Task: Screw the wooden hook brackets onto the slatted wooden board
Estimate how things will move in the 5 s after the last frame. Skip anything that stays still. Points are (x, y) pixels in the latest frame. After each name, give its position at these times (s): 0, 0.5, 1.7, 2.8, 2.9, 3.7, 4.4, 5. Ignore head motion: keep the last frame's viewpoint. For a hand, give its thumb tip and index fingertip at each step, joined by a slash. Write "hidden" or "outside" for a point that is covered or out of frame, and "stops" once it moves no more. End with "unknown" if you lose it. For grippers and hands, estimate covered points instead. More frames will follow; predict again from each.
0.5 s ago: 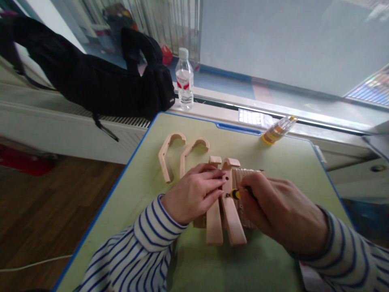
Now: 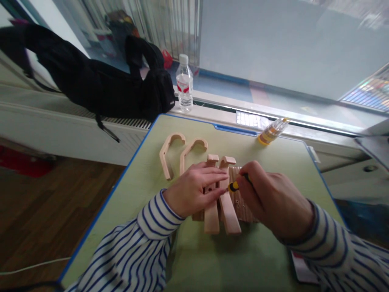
left hand: (226, 191)/(231, 179) (217, 184)/(220, 172) (219, 187)/(220, 169) (220, 188)/(225, 184) stops
right hand: (239, 180)/(244, 186) (242, 195)/(233, 185) (237, 187)/(243, 192) (238, 190)/(242, 191) (237, 188)/(242, 187) (239, 196)/(239, 195) (236, 190)/(237, 187) (235, 195)/(236, 196)

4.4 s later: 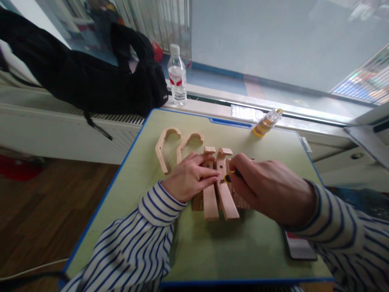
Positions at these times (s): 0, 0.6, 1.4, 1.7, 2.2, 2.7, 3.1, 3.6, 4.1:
right hand: (233, 177)/(234, 175) (232, 181)/(233, 182) (230, 174)/(235, 178) (234, 182)/(236, 180) (231, 181)/(234, 183) (232, 176)/(234, 181) (236, 181)/(238, 179) (231, 183)/(233, 185) (230, 174)/(234, 175)

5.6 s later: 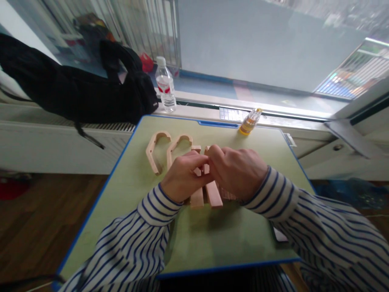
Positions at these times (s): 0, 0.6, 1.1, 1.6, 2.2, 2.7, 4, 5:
right hand: (210, 162)/(214, 161) (207, 163)/(211, 162) (204, 161)/(211, 162) (203, 167)/(210, 161) (205, 164)/(210, 161) (209, 159)/(215, 161) (209, 159)/(216, 162) (205, 168)/(212, 164)

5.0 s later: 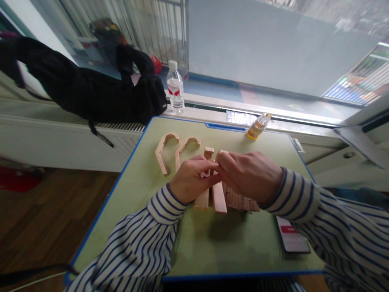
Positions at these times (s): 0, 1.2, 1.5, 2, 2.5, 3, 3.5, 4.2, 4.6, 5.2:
yellow and black screwdriver: hidden (223, 177) (222, 175) (226, 166) hidden hidden hidden hidden hidden hidden
left hand: (223, 176)/(222, 173) (222, 183)/(218, 185) (224, 184)/(220, 181) (228, 179)/(226, 178) (224, 178)/(222, 182) (228, 176)/(225, 176) (230, 178)/(227, 178) (229, 178)/(228, 174) (228, 177)/(225, 175) (226, 176)/(221, 181)
right hand: (217, 172)/(223, 168) (225, 172)/(229, 173) (224, 171)/(228, 170) (222, 173)/(223, 166) (222, 169)/(224, 166) (222, 171)/(225, 165) (224, 174)/(226, 169) (222, 169)/(226, 164) stops

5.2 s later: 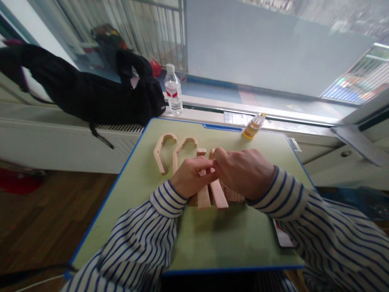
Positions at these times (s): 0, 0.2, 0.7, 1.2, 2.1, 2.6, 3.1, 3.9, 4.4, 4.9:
left hand: (220, 173)/(215, 177) (219, 173)/(215, 173) (219, 174)/(216, 174) (220, 174)/(214, 178) (220, 172)/(217, 173) (220, 173)/(218, 175) (220, 171)/(219, 167) stops
right hand: (216, 165)/(221, 164) (213, 164)/(219, 162) (214, 168)/(212, 162) (215, 165)/(220, 164) (213, 166)/(214, 162) (215, 165)/(218, 163) (212, 169)/(213, 162) (216, 170)/(223, 164) (211, 168)/(213, 159) (218, 167)/(213, 163)

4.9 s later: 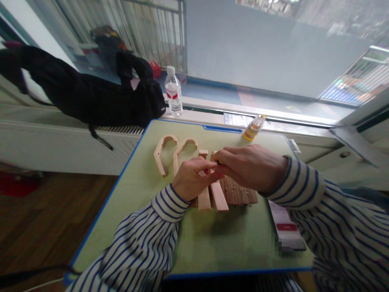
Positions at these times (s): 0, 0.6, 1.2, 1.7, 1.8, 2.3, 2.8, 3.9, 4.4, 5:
yellow and black screwdriver: (219, 163) (222, 158) (221, 164) (224, 161) (226, 162) (225, 161) (223, 163) (221, 169) (221, 168) (225, 171)
left hand: (223, 174)/(221, 170) (223, 173)/(221, 165) (224, 176)/(221, 166) (222, 173)/(225, 166) (223, 174)/(225, 168) (224, 172)/(221, 167) (223, 173)/(222, 170) (200, 175)/(194, 182) stops
right hand: (220, 169)/(215, 165) (216, 163)/(222, 163) (222, 167)/(219, 164) (220, 166)/(226, 166) (221, 166)/(227, 166) (221, 169)/(220, 162) (223, 168)/(221, 166) (218, 172)/(219, 172) (217, 169)/(220, 168) (221, 177)/(224, 170)

